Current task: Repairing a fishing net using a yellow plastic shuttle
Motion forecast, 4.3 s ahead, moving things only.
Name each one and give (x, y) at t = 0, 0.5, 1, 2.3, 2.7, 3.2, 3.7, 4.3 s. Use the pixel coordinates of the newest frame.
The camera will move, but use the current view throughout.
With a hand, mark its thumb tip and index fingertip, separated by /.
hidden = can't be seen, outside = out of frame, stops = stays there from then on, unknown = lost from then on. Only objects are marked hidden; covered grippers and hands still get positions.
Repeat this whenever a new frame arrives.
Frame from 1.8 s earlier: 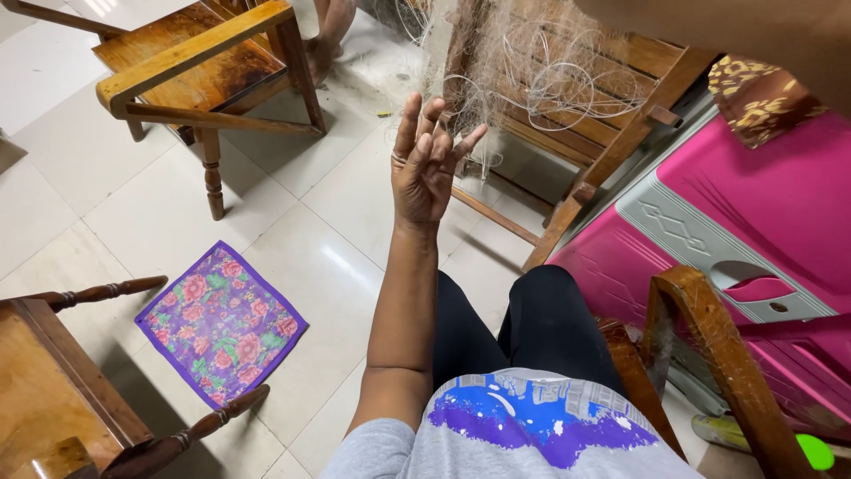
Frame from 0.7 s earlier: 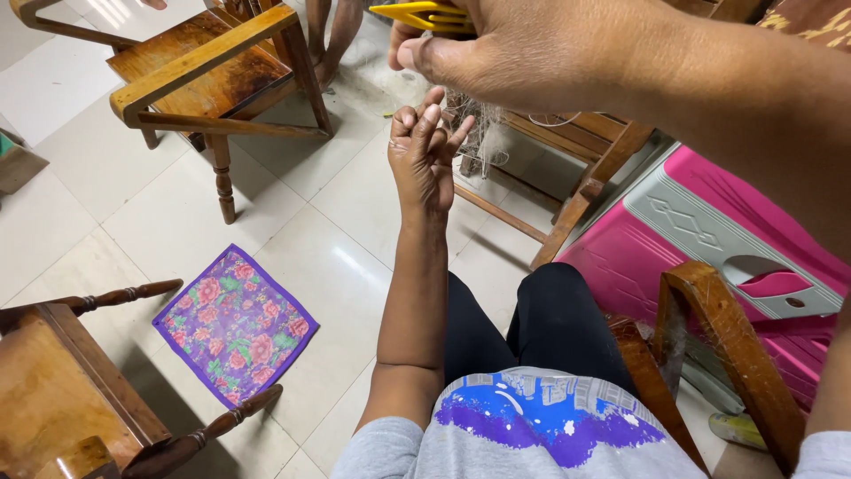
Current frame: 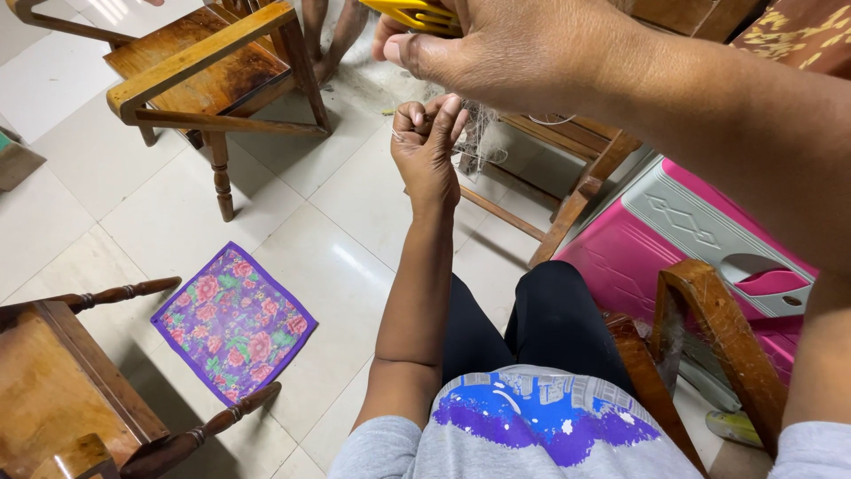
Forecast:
yellow plastic netting shuttle: (419, 13) (455, 38) (507, 25) (480, 83) (455, 122) (544, 195) (532, 203) (547, 198)
translucent nylon fishing net: (479, 130) (485, 83) (479, 62) (537, 34) (531, 40) (526, 50) (524, 60) (525, 70)
left hand: (450, 105)/(421, 126) (445, 106)/(418, 127) (444, 105)/(415, 127) (453, 109)/(459, 102) (451, 96)/(434, 111) (452, 101)/(423, 117) (472, 121)/(434, 137) (459, 145)/(428, 151)
right hand: (391, 45)/(378, 52) (462, 21)/(430, 27) (498, 26)/(480, 29) (448, 100)/(443, 75) (467, 141)/(463, 137) (548, 174)/(542, 159) (499, 184)/(485, 175) (513, 178)/(498, 172)

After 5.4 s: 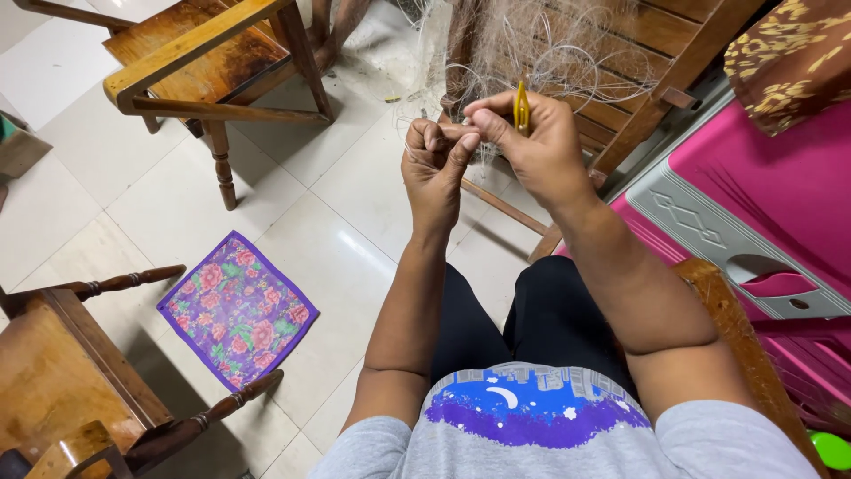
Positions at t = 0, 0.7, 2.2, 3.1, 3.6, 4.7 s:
yellow plastic netting shuttle: (521, 109) (523, 106) (536, 136) (480, 144) (585, 131) (678, 42)
left hand: (473, 135)/(434, 147) (470, 135)/(433, 151) (412, 142)/(426, 149) (399, 146)/(453, 167) (445, 128)/(473, 138) (450, 122)/(432, 153)
right hand: (478, 110)/(473, 111) (482, 103)/(474, 107) (546, 157)/(529, 115) (478, 149)/(490, 131) (592, 139)/(605, 128) (602, 28)/(591, 44)

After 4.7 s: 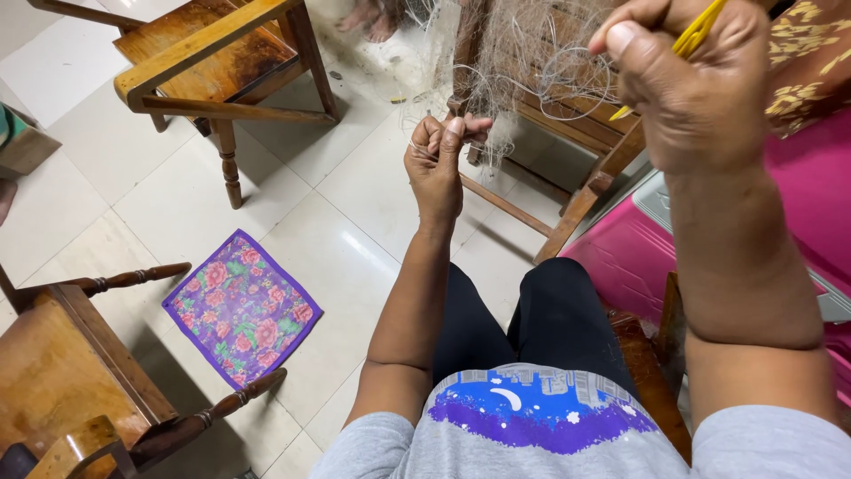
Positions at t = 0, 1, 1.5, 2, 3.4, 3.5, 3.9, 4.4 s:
yellow plastic netting shuttle: (685, 44) (549, 98) (543, 93) (507, 115) (576, 56) (583, 50) (583, 28) (584, 0)
translucent nylon fishing net: (539, 56) (535, 37) (533, 36) (541, 35) (534, 43) (532, 39) (514, 41) (498, 52)
left hand: (457, 123)/(438, 152) (464, 114)/(455, 141) (473, 111)/(462, 142) (484, 111)/(462, 146) (512, 122)/(484, 149) (522, 126)/(493, 150) (547, 132)/(516, 153) (537, 128)/(516, 139)
right hand: (609, 30)/(597, 46) (517, 85)/(531, 72) (515, 85)/(536, 76) (509, 124)/(508, 112) (628, 78)/(589, 22) (625, 62)/(607, 39) (596, 42)/(595, 46) (510, 81)/(521, 84)

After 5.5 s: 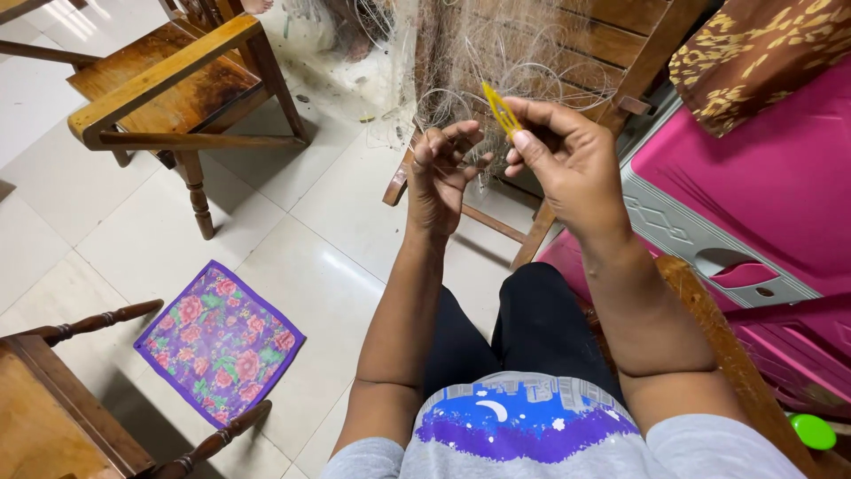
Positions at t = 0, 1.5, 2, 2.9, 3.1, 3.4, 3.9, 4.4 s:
yellow plastic netting shuttle: (504, 114) (447, 241) (523, 166) (476, 242) (467, 252) (466, 258) (492, 256) (503, 233)
left hand: (420, 146)/(441, 152) (463, 132)/(470, 144) (485, 128)/(460, 146) (468, 145)/(452, 154) (463, 145)/(448, 155) (464, 142)/(447, 152) (472, 137)/(456, 114) (501, 127)/(489, 112)
right hand: (512, 133)/(506, 103) (437, 295)/(427, 287) (512, 184)/(515, 137) (427, 238)/(418, 199) (419, 252)/(407, 210) (412, 257)/(399, 211) (442, 256)/(430, 218) (451, 230)/(442, 197)

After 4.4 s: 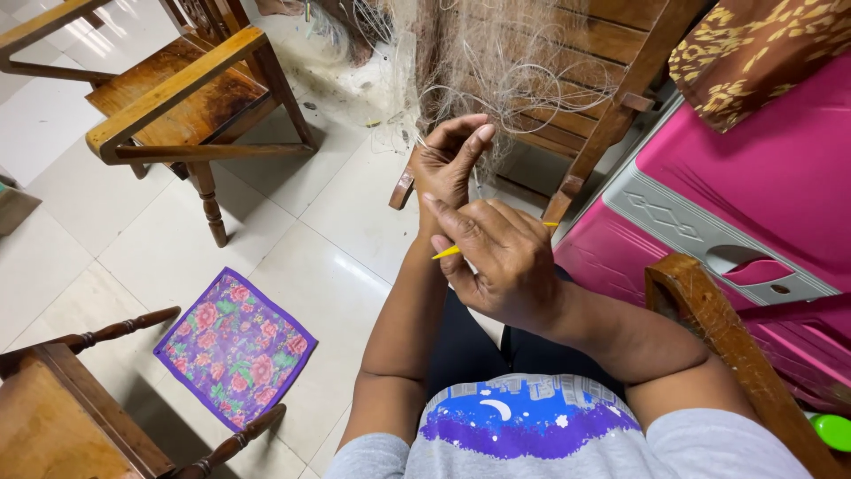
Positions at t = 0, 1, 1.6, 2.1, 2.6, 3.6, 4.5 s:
yellow plastic netting shuttle: (489, 239) (542, 105) (525, 99) (530, 243) (491, 238) (533, 92) (534, 154)
left hand: (493, 131)/(481, 116) (489, 137)/(487, 125) (495, 140)/(494, 130) (496, 132)/(497, 126) (510, 138)/(507, 109) (463, 113)/(496, 118) (465, 109)/(500, 117)
right hand: (438, 239)/(427, 206) (497, 104)/(497, 103) (484, 92)/(496, 108) (505, 235)/(482, 224) (430, 245)/(413, 207) (507, 90)/(506, 63) (544, 174)/(533, 154)

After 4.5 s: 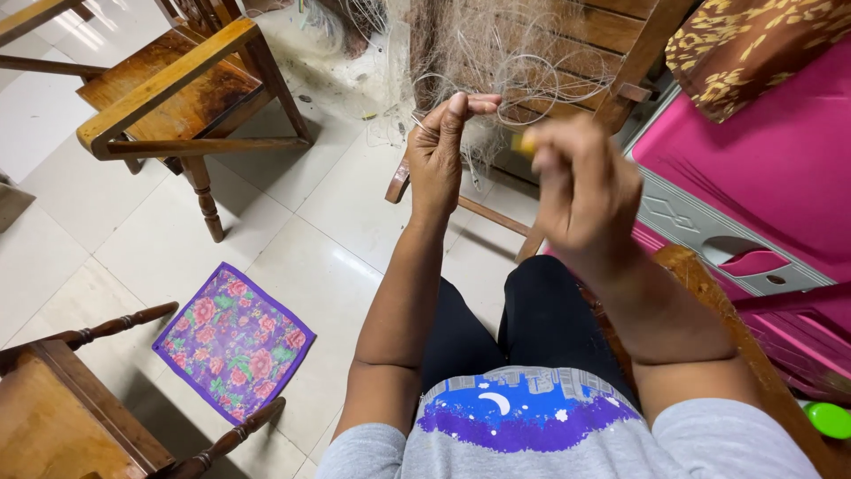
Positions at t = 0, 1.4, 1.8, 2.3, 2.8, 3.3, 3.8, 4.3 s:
yellow plastic netting shuttle: (529, 142) (472, 243) (455, 233) (494, 244) (507, 246) (519, 238) (374, 116) (377, 98)
translucent nylon fishing net: (505, 56) (503, 61) (499, 63) (490, 63) (474, 68) (460, 75) (428, 126) (428, 131)
left hand: (460, 97)/(495, 105) (448, 124)/(478, 124) (469, 152)/(455, 115) (428, 141)/(433, 137) (385, 150)/(393, 146) (360, 155)/(364, 151) (368, 150)/(379, 145) (367, 149)/(378, 142)
right hand: (539, 162)/(529, 142) (433, 269)/(414, 220) (409, 273)/(389, 202) (445, 273)/(428, 232) (461, 270)/(443, 232) (473, 263)/(454, 221) (400, 87)/(392, 97) (389, 119)/(378, 122)

